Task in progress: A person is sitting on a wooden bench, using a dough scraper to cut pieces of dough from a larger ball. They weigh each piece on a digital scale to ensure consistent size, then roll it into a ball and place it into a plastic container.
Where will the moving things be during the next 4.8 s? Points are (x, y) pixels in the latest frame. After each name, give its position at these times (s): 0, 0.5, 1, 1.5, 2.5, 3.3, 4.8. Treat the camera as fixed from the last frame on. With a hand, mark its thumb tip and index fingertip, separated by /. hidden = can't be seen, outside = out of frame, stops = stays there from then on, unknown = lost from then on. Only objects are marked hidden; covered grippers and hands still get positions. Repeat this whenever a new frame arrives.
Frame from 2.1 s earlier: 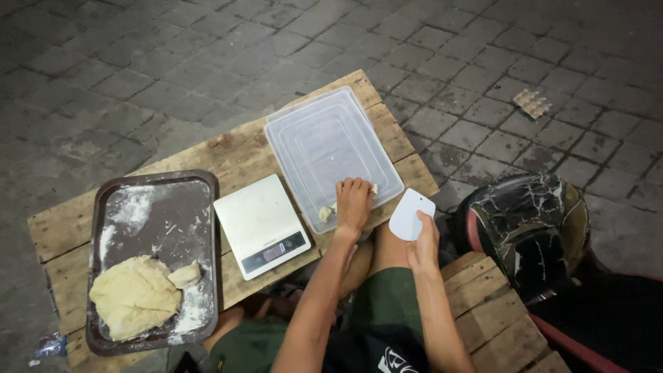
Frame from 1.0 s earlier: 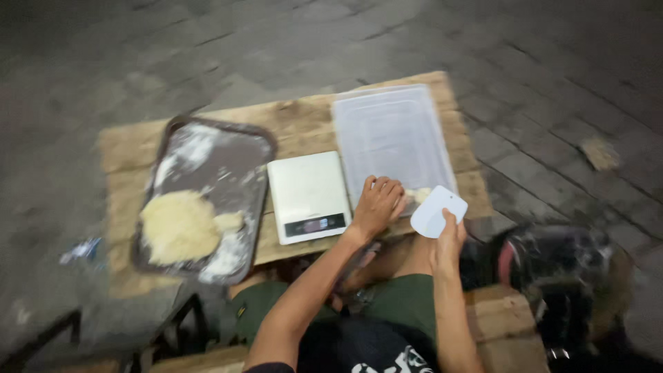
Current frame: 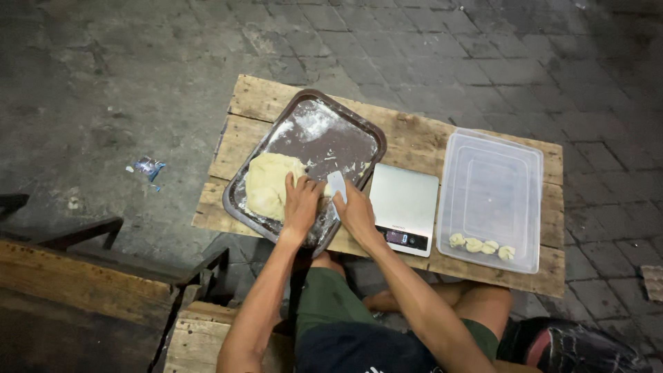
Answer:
white plastic dough scraper: (337, 189) (323, 178) (362, 183) (425, 221) (473, 253) (468, 247) (342, 180)
small dough piece: hidden hidden (334, 186) (338, 186) (403, 197) stops
oblong chunk of dough: (324, 191) hidden hidden hidden (323, 205) (323, 205) (323, 210)
left hand: (326, 198)/(324, 186) (319, 194)/(321, 187) (328, 198)/(322, 189) (332, 185)/(335, 184) (397, 204)/(408, 182) (359, 194)/(361, 180) (332, 219)/(322, 205)
right hand: (338, 194)/(338, 185) (322, 186)/(325, 194) (361, 176)/(368, 171) (430, 217)/(431, 209) (481, 251)/(481, 246) (475, 245)/(475, 238) (338, 177)/(347, 170)

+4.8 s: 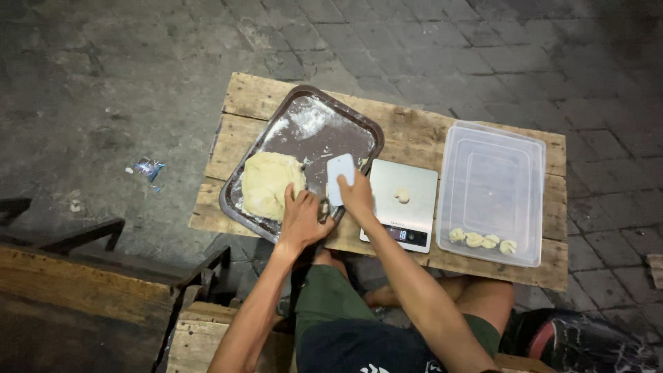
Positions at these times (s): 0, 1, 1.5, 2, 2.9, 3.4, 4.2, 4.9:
white plastic dough scraper: (341, 179) (462, 241) (466, 244) (466, 243) (477, 254) (521, 280) (544, 276) (364, 215)
small dough piece: (402, 195) (402, 195) (408, 194) (413, 197) (408, 196) (464, 207) (524, 255) (524, 255)
left hand: (331, 218)/(322, 205) (393, 192)/(396, 188) (398, 197)/(407, 187) (384, 192)/(383, 176) (404, 205)/(411, 190) (461, 208)/(462, 203) (521, 249)/(530, 235) (316, 222)/(325, 202)
right hand: (337, 176)/(346, 168) (468, 238)/(469, 232) (474, 242)/(473, 238) (474, 242)/(473, 238) (483, 250)/(484, 247) (534, 275)/(528, 275) (553, 274)/(554, 274) (364, 211)/(368, 205)

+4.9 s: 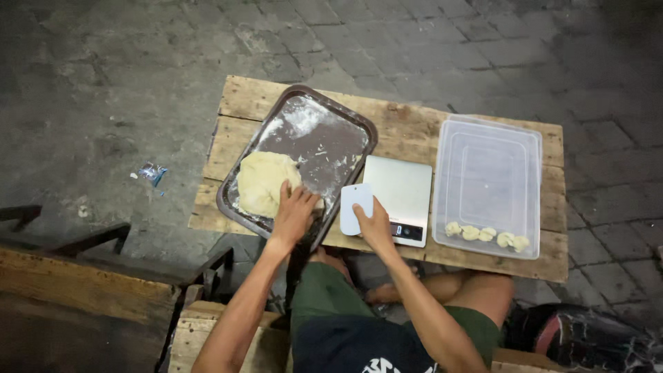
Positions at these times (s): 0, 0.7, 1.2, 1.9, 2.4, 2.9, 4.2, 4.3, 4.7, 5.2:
white plastic dough scraper: (356, 208) (327, 183) (314, 177) (358, 189) (454, 241) (451, 247) (461, 256) stops
small dough piece: hidden hidden hidden (323, 183) (327, 181) (330, 178) (404, 188) stops
left hand: (310, 217)/(318, 197) (322, 194)/(319, 183) (312, 195)/(315, 185) (321, 199)/(317, 183) (327, 186)/(325, 177) (330, 179)/(329, 172) (397, 193)/(409, 173) (398, 189)/(407, 164) (383, 179)/(376, 161) (392, 187)/(391, 174)
right hand: (356, 204)/(361, 199) (326, 186)/(331, 174) (312, 189)/(318, 179) (357, 184)/(359, 179) (458, 241)/(461, 229) (456, 246)/(456, 238) (467, 254)/(468, 247) stops

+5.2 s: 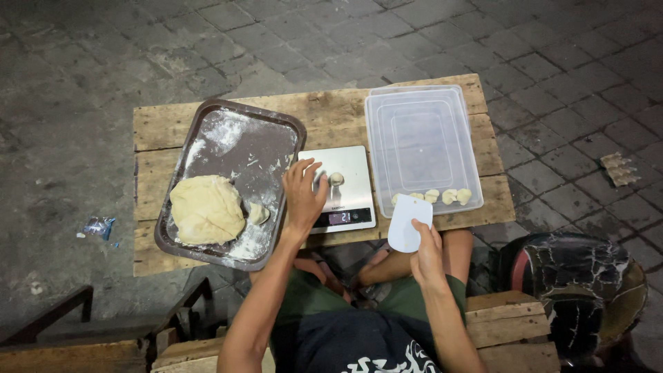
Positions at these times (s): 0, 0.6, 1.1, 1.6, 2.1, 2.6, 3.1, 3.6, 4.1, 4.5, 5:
white plastic dough scraper: (410, 223) (426, 230) (464, 238) (439, 224) (430, 216) (318, 213) (273, 199) (260, 197) (246, 192) (288, 189) (374, 213)
small dough piece: (337, 179) (354, 173) (391, 178) (383, 176) (395, 184) stops
left hand: (325, 178)/(321, 166) (354, 172)/(353, 168) (391, 179)/(392, 173) (368, 193)/(381, 181) (375, 197)/(380, 184) (269, 224)/(250, 212) (262, 213)/(258, 198) (255, 206)/(256, 195) (249, 214)/(252, 206) (263, 208)/(250, 206) (264, 197)/(268, 194)
right hand: (413, 221)/(414, 213) (427, 224)/(430, 217) (470, 237)/(471, 231) (442, 224)/(445, 216) (432, 214)/(435, 207) (313, 212)/(319, 203) (269, 200)/(273, 189) (263, 204)/(263, 195) (246, 204)/(253, 196) (282, 183)/(288, 180) (375, 208)/(376, 203)

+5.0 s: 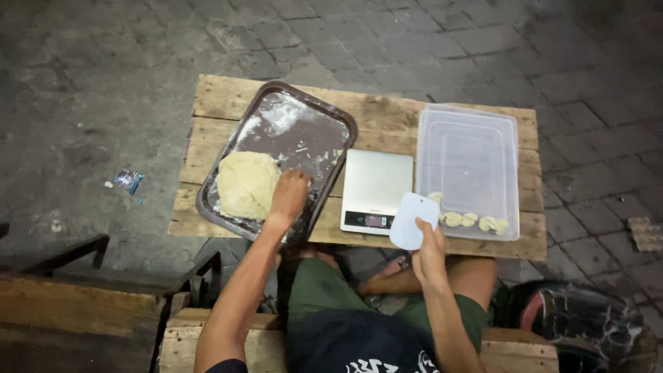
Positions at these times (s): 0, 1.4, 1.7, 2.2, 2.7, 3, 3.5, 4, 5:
white plastic dough scraper: (414, 221) (453, 236) (454, 235) (440, 227) (340, 203) (313, 190) (304, 174) (374, 190) (454, 234)
small dough piece: (308, 182) (374, 182) stops
left hand: (305, 183)/(310, 181) (389, 193)/(381, 166) (346, 184)/(344, 176) (323, 191)/(321, 177) (305, 191)/(295, 188) (301, 193)/(298, 181) (298, 201)/(297, 198) (307, 193)/(311, 190) (376, 181)/(377, 168)
right hand: (418, 216)/(418, 212) (457, 236)/(455, 237) (458, 233)/(455, 232) (445, 226)/(444, 221) (337, 198)/(348, 189) (313, 189)/(316, 176) (300, 179)/(306, 175) (373, 183)/(377, 178) (458, 231)/(458, 228)

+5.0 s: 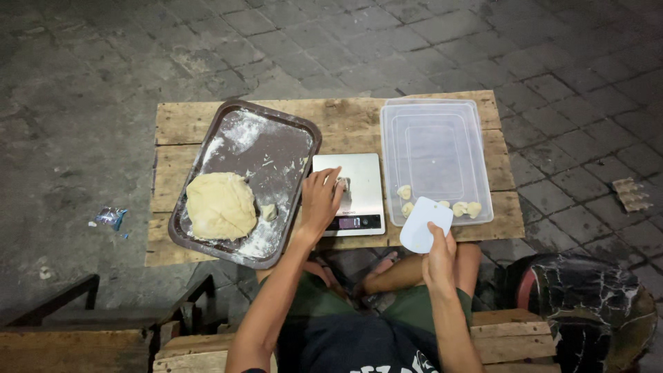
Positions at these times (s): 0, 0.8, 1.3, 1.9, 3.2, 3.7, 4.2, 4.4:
white plastic dough scraper: (426, 225) (426, 221) (406, 221) (289, 196) (334, 179) (393, 203) (305, 197) (290, 193)
oblong chunk of dough: (268, 211) (268, 211) hidden hidden hidden (282, 202) (284, 198) hidden
left hand: (341, 184)/(341, 171) (309, 183)/(301, 169) (289, 203)/(276, 195) (275, 217)/(273, 197) (287, 203)/(290, 196) (296, 193)/(292, 194) (288, 199)/(284, 198) (285, 201)/(282, 196)
right hand: (429, 220)/(430, 218) (431, 217)/(429, 216) (408, 215)/(409, 210) (283, 197)/(287, 187) (332, 173)/(333, 173) (394, 199)/(399, 193) (301, 195)/(307, 187) (288, 194)/(292, 181)

